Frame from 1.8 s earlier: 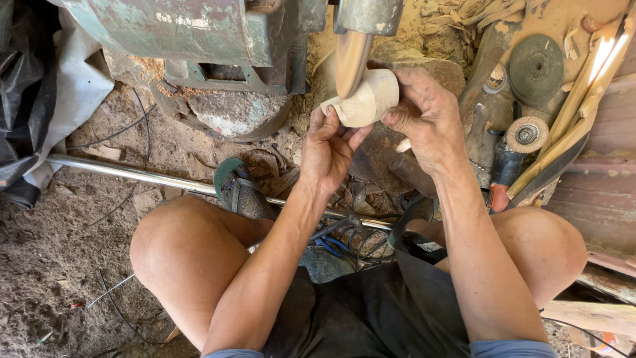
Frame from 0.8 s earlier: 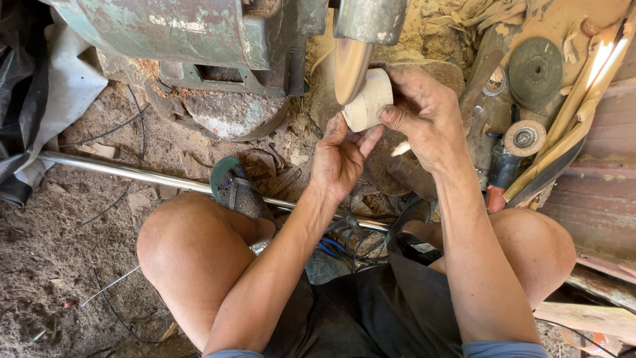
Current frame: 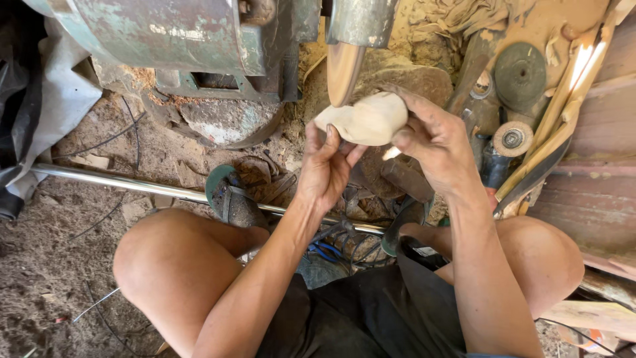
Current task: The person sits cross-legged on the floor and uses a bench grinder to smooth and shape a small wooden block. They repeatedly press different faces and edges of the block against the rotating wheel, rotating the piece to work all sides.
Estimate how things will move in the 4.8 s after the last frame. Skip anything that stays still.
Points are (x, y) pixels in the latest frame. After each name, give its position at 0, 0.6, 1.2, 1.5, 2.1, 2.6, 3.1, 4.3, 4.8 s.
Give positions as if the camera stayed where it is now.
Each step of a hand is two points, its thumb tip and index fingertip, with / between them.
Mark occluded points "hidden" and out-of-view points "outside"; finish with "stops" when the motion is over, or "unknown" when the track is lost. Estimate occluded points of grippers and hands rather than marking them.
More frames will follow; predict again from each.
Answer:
small curved wooden block: (364, 119) (374, 142) (357, 114) (355, 109) (357, 119) (353, 118) (348, 117) (351, 122) (345, 119)
left hand: (333, 128)/(331, 111) (372, 166)/(363, 140) (360, 125)/(360, 121) (354, 122)/(358, 120) (364, 137)/(360, 126) (356, 134)/(357, 124) (348, 130)/(353, 125) (354, 138)/(354, 124) (345, 131)/(350, 125)
right hand: (389, 139)/(390, 88) (413, 125)/(401, 88) (375, 102)/(380, 63) (371, 97)/(379, 59) (373, 105)/(372, 64) (367, 102)/(372, 58) (364, 101)/(372, 64) (365, 106)/(366, 65) (359, 103)/(365, 65)

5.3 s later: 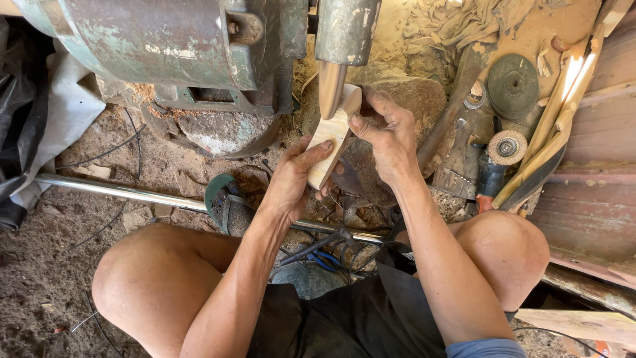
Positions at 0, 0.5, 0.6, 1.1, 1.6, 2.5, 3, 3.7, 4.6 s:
small curved wooden block: (332, 135) (338, 138) (340, 140) (358, 153) (356, 135) (351, 131) (352, 134) (351, 123) (353, 136)
left hand: (329, 142)/(335, 142) (339, 153)/(342, 144) (342, 156)/(343, 144) (373, 180)/(352, 147) (359, 160)/(337, 136) (364, 146)/(354, 124) (360, 146)/(357, 135) (364, 144)/(345, 122) (363, 150)/(358, 139)
right hand: (347, 120)/(354, 90) (350, 124)/(353, 85) (351, 126)/(351, 88) (380, 145)/(369, 106) (382, 148)/(372, 110) (362, 119)/(358, 87) (359, 111)/(358, 85) (365, 129)/(361, 87) (359, 114)/(357, 87)

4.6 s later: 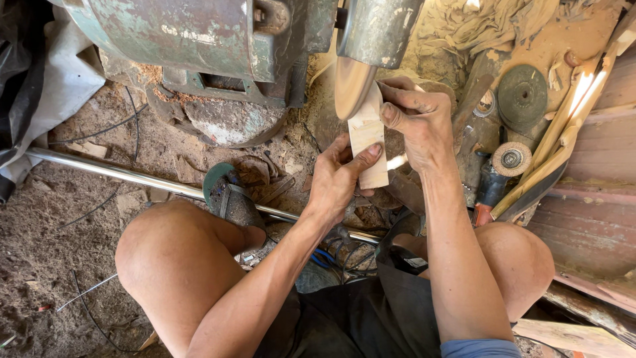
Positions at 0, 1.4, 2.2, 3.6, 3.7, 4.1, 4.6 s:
small curved wooden block: (368, 134) (373, 142) (365, 115) (365, 127) (365, 133) (365, 134) (363, 115)
left hand: (377, 148)/(370, 138) (388, 195)/(375, 157) (388, 154)/(373, 122) (380, 177)/(376, 152) (383, 184)/(378, 156) (381, 186)/(375, 157) (382, 158)/(374, 134)
right hand: (378, 112)/(376, 85) (391, 112)/(384, 80) (382, 61)/(374, 45) (379, 91)/(372, 69) (378, 100)/(372, 76) (377, 94)/(374, 71) (380, 63)/(376, 49)

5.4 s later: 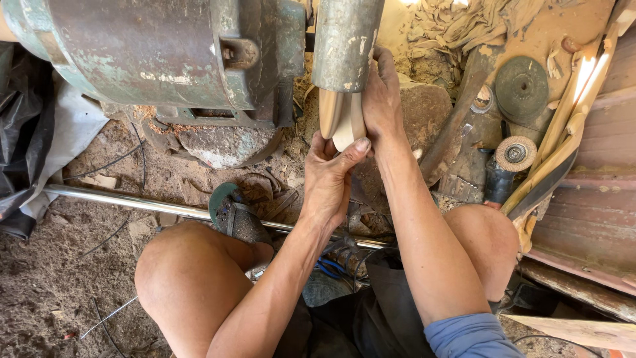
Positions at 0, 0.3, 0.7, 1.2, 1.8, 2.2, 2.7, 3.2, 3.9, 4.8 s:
small curved wooden block: (349, 115) (350, 118) (349, 127) (347, 158) (347, 156) (346, 148) (348, 134) (349, 121) (351, 117) (350, 130)
left hand: (366, 146)/(347, 123) (366, 152)/(352, 129) (360, 163)/(358, 147) (365, 207)/(358, 181) (364, 205)/(355, 178) (369, 198)/(356, 165) (372, 177)/(362, 150) (371, 158)/(360, 130) (367, 140)/(361, 134) (363, 162)/(364, 152)
right hand: (368, 57)/(358, 54) (369, 60)/(358, 52) (360, 76)/(355, 62) (352, 124)/(350, 98) (354, 118)/(350, 93) (354, 101)/(349, 83) (358, 80)/(351, 70) (367, 65)/(359, 61) (374, 56)/(363, 67) (359, 75)/(353, 67)

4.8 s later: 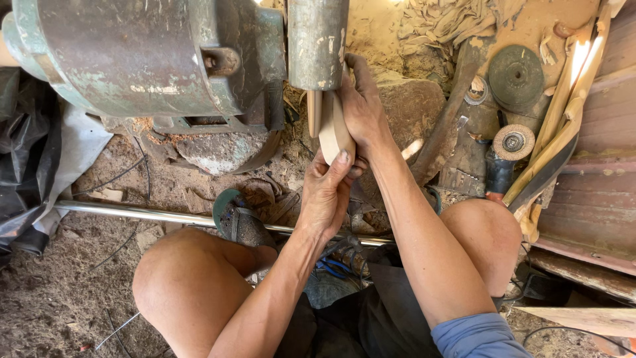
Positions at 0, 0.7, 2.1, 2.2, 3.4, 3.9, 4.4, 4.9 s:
small curved wooden block: (335, 125) (336, 153) (377, 144) (374, 138) (336, 110) (341, 100) (347, 94) (339, 102)
left hand: (347, 155)/(350, 145) (348, 196)/(356, 179) (387, 207)/(368, 173) (387, 200)/(374, 175) (348, 140)/(358, 150) (351, 118)/(355, 139) (350, 114)/(352, 135) (347, 125)/(353, 143)
right hand: (340, 70)/(335, 63) (333, 119)/(334, 94) (385, 162)/(381, 138) (390, 148)/(378, 135) (340, 93)/(336, 99) (346, 78)/(347, 83) (352, 73)/(352, 82) (341, 84)/(341, 88)

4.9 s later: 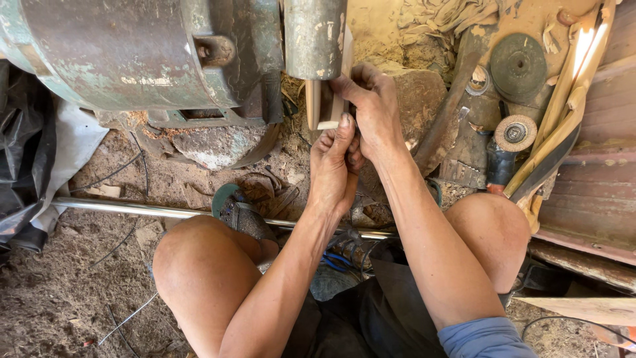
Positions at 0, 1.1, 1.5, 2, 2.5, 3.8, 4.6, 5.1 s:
small curved wooden block: (335, 95) (360, 158) (369, 160) (338, 153) (335, 134) (338, 129) (378, 163) (371, 135)
left hand: (343, 120)/(349, 139) (362, 200)/(347, 177) (383, 219)/(357, 173) (355, 197)/(348, 165) (350, 176)/(342, 150) (362, 178)/(338, 145) (366, 194)/(364, 171) (348, 177)/(342, 153)
right hand: (336, 77)/(337, 81) (379, 187)/(367, 140) (361, 167)/(384, 107) (342, 133)/(339, 93) (341, 102)/(342, 72) (353, 99)/(364, 67) (392, 133)/(369, 128) (387, 104)/(374, 98)

